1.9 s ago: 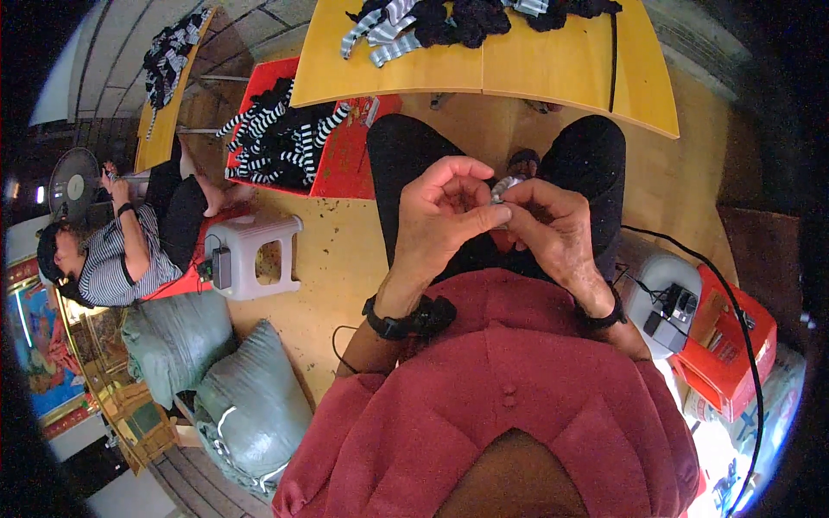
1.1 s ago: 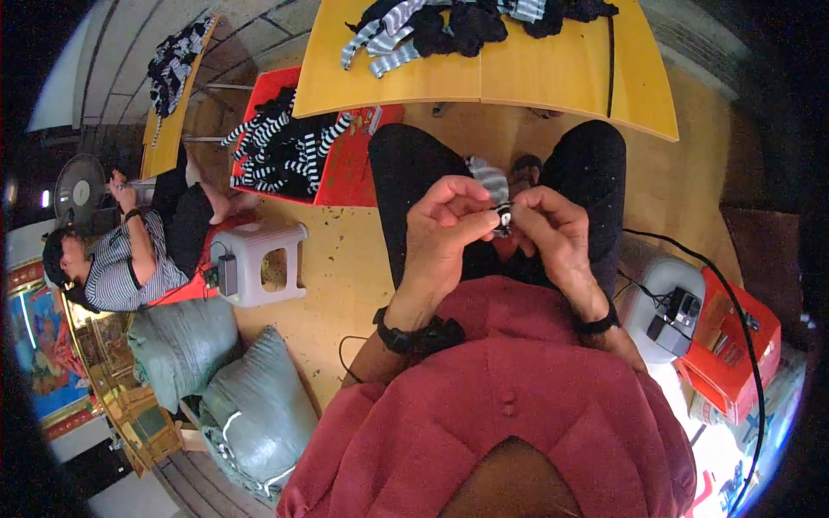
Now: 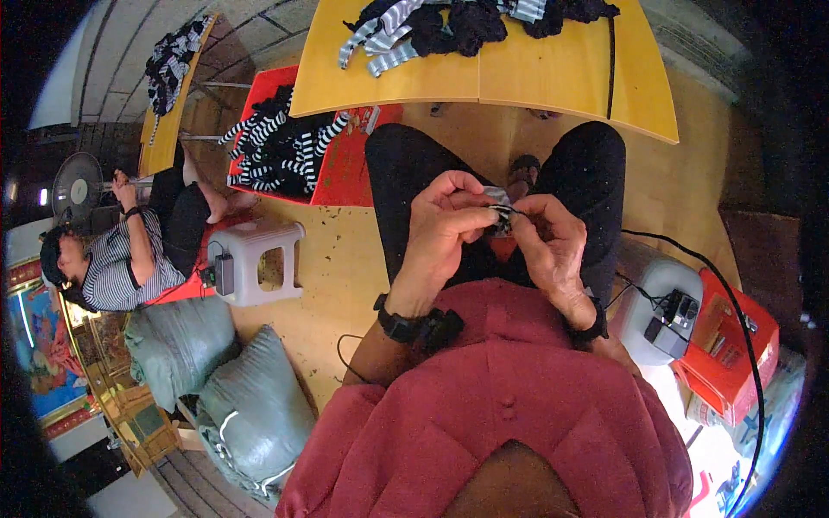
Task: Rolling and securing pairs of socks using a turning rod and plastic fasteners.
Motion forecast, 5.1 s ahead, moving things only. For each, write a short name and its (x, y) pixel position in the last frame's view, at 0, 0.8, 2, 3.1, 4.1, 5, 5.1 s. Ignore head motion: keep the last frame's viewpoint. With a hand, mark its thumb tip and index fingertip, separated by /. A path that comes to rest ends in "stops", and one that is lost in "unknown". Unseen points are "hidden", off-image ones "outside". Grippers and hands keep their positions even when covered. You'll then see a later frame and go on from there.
black and white striped sock: (500, 207) (516, 193) (504, 204) (496, 188) (501, 209) (483, 222) (483, 222)
left hand: (492, 213)/(479, 190) (491, 214)/(489, 209) (480, 211)/(477, 199) (475, 209)/(467, 203) (484, 211)/(482, 197) (471, 254)/(459, 220) (470, 247)/(457, 215)
right hand: (519, 216)/(520, 210) (503, 229)/(513, 221) (500, 226)/(493, 232) (497, 220)/(506, 210) (508, 221)/(499, 221) (502, 228)/(500, 221) (501, 228)/(499, 221)

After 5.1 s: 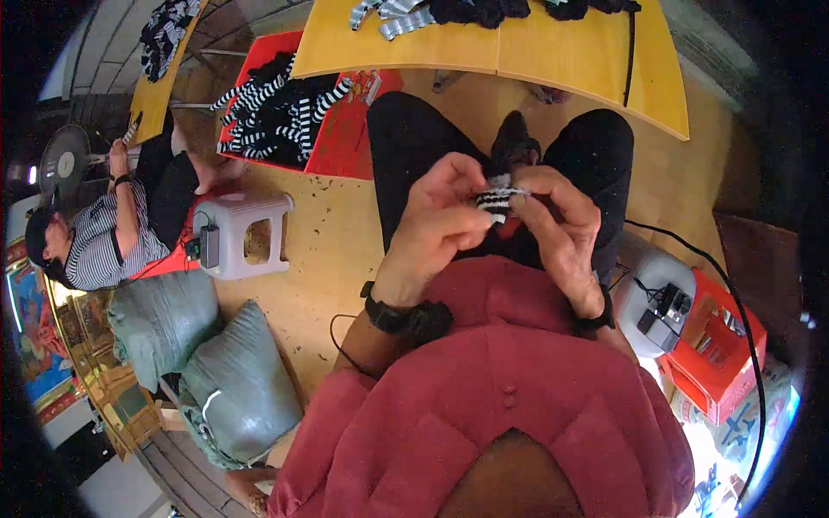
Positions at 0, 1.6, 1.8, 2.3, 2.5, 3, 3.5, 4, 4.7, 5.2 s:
black and white striped sock: (500, 193) (501, 221) (497, 215) (519, 229) (510, 205) (509, 211) (512, 233) (516, 221) (536, 243) (544, 232)
left hand: (486, 219)/(473, 185) (486, 214)/(483, 200) (482, 198)/(470, 172) (502, 235)/(496, 194) (497, 205)/(482, 171) (491, 201)/(480, 174) (499, 229)/(482, 195) (506, 215)/(500, 186) (526, 285)/(533, 261) (527, 223)/(529, 235)
right hand: (518, 201)/(516, 194) (518, 186)/(516, 189) (526, 195)/(524, 195) (529, 180)/(524, 186) (541, 180)/(535, 184) (536, 183)/(529, 189) (520, 189)/(519, 192) (532, 188)/(530, 186) (532, 192)/(529, 198) (551, 187)/(546, 187)

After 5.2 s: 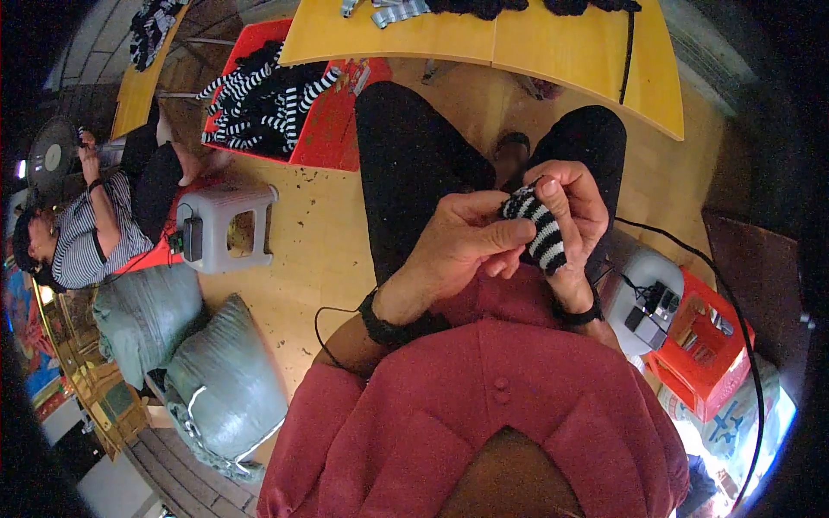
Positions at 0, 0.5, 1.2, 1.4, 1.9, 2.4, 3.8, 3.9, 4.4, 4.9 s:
black and white striped sock: (539, 225) (536, 228) (493, 179) (487, 181) (482, 196) (482, 177) (457, 151) (456, 156) (507, 223) (498, 218)
left hand: (522, 215)/(523, 229) (522, 217)/(529, 228) (497, 196)/(487, 159) (471, 197)/(465, 160) (462, 203)/(467, 155) (444, 149)/(462, 136) (476, 156)/(499, 171) (484, 170)/(507, 183) (407, 63)/(442, 127) (597, 270)/(567, 287)
right hand: (547, 179)/(541, 179) (543, 180)/(538, 181) (528, 189)/(536, 163) (563, 209)/(565, 191) (517, 209)/(518, 189) (517, 196)/(519, 178) (551, 319)/(476, 255) (578, 335)/(482, 317) (521, 335)/(455, 233) (600, 396)/(490, 403)

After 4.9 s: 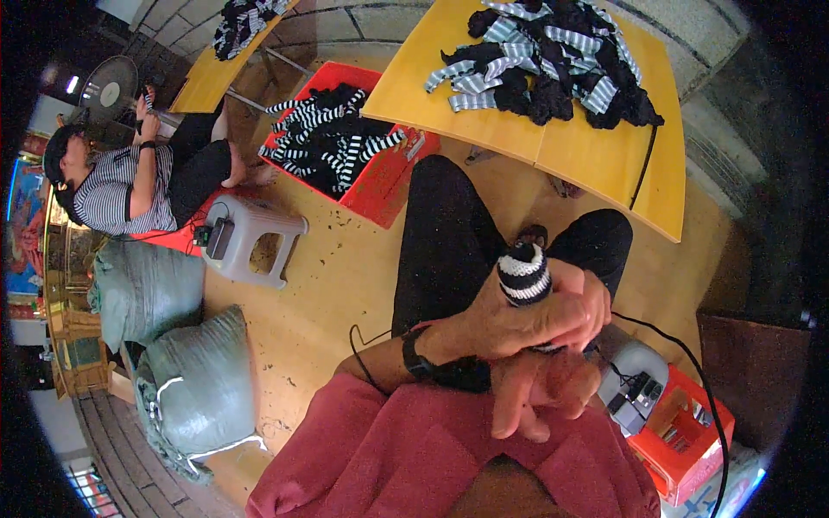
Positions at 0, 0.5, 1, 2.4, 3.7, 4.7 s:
black and white striped sock: (525, 277) (545, 327) (530, 287) (522, 263) (434, 174) (449, 170)
thin black turning rod: (644, 167) (644, 167) (644, 167) (644, 167) (659, 163) (544, 272)
left hand: (581, 306)/(562, 325) (531, 237)/(522, 285) (589, 328)/(555, 344) (553, 229)/(536, 277) (399, 127)/(421, 137) (398, 117)/(423, 132)
right hand: (579, 418)/(497, 411) (538, 409)/(476, 379) (566, 402)/(525, 374) (526, 335)/(481, 348) (663, 197)/(670, 179) (569, 328)/(568, 302)

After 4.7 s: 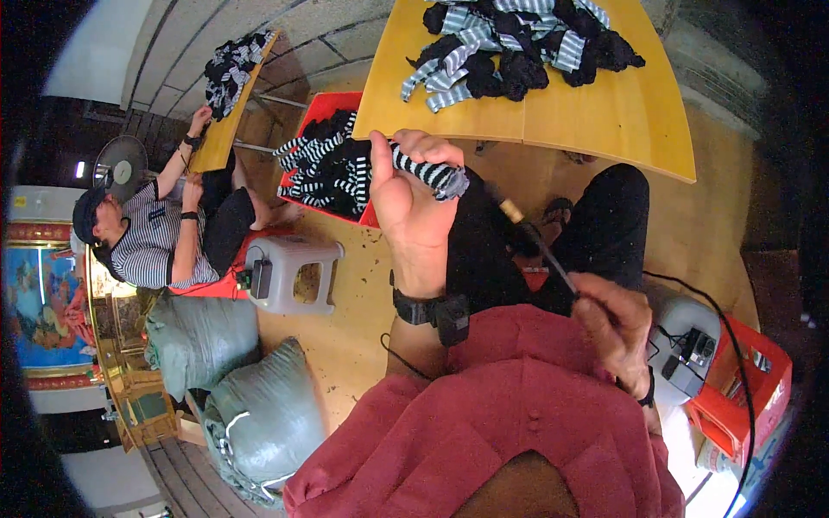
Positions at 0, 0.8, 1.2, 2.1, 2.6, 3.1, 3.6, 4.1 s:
black and white striped sock: (430, 172) (443, 216) (467, 239) (477, 246) (482, 229) (492, 237) (421, 260) (472, 238)
thin black turning rod: (544, 250) (532, 288) (536, 281) hidden hidden hidden (529, 305) hidden
left hand: (370, 137)/(394, 144) (461, 184)/(485, 228) (433, 186)/(455, 189) (479, 248)/(483, 246) (478, 219)/(492, 219) (534, 248)/(522, 228) (398, 217)/(417, 196) (462, 253)/(484, 241)
right hand: (587, 302)/(581, 275) (548, 289)/(546, 280) (547, 286)/(544, 281) (543, 307)/(546, 304) (543, 305)/(536, 290) (546, 301)/(544, 288) (541, 310)/(541, 300) (543, 297)/(539, 284)

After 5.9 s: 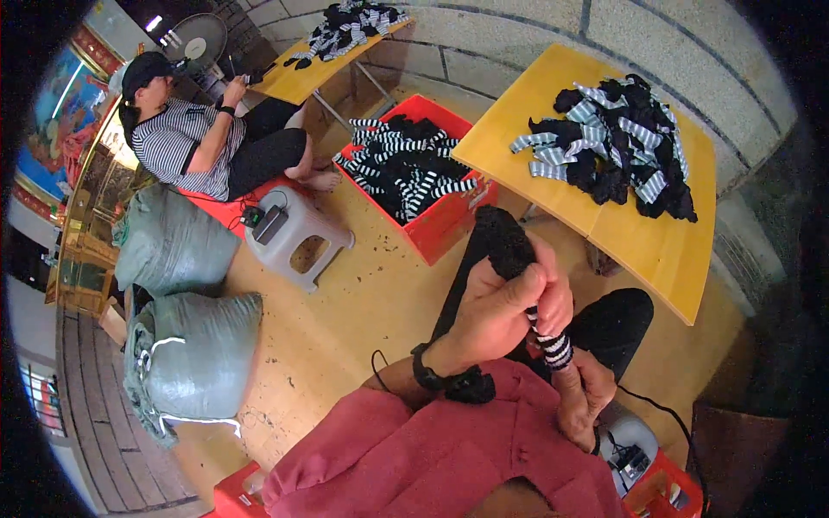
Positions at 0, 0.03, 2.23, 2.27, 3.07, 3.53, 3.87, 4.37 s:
black and white striped sock: (525, 282) (522, 281) (537, 261) (538, 258) (561, 237) (592, 289) stops
left hand: (529, 274)/(547, 274) (524, 269)/(544, 267) (532, 237)/(512, 224) (532, 238)/(513, 223) (563, 267)/(559, 239) (590, 318)/(584, 309) (588, 329)/(585, 315) (589, 263)/(588, 234)
right hand: (564, 360)/(558, 355) (562, 362)/(558, 357) (553, 362)/(549, 354) (553, 363)/(549, 354) (567, 359)/(562, 351) (587, 357)/(579, 361) (589, 362)/(574, 370) (587, 365)/(579, 363)

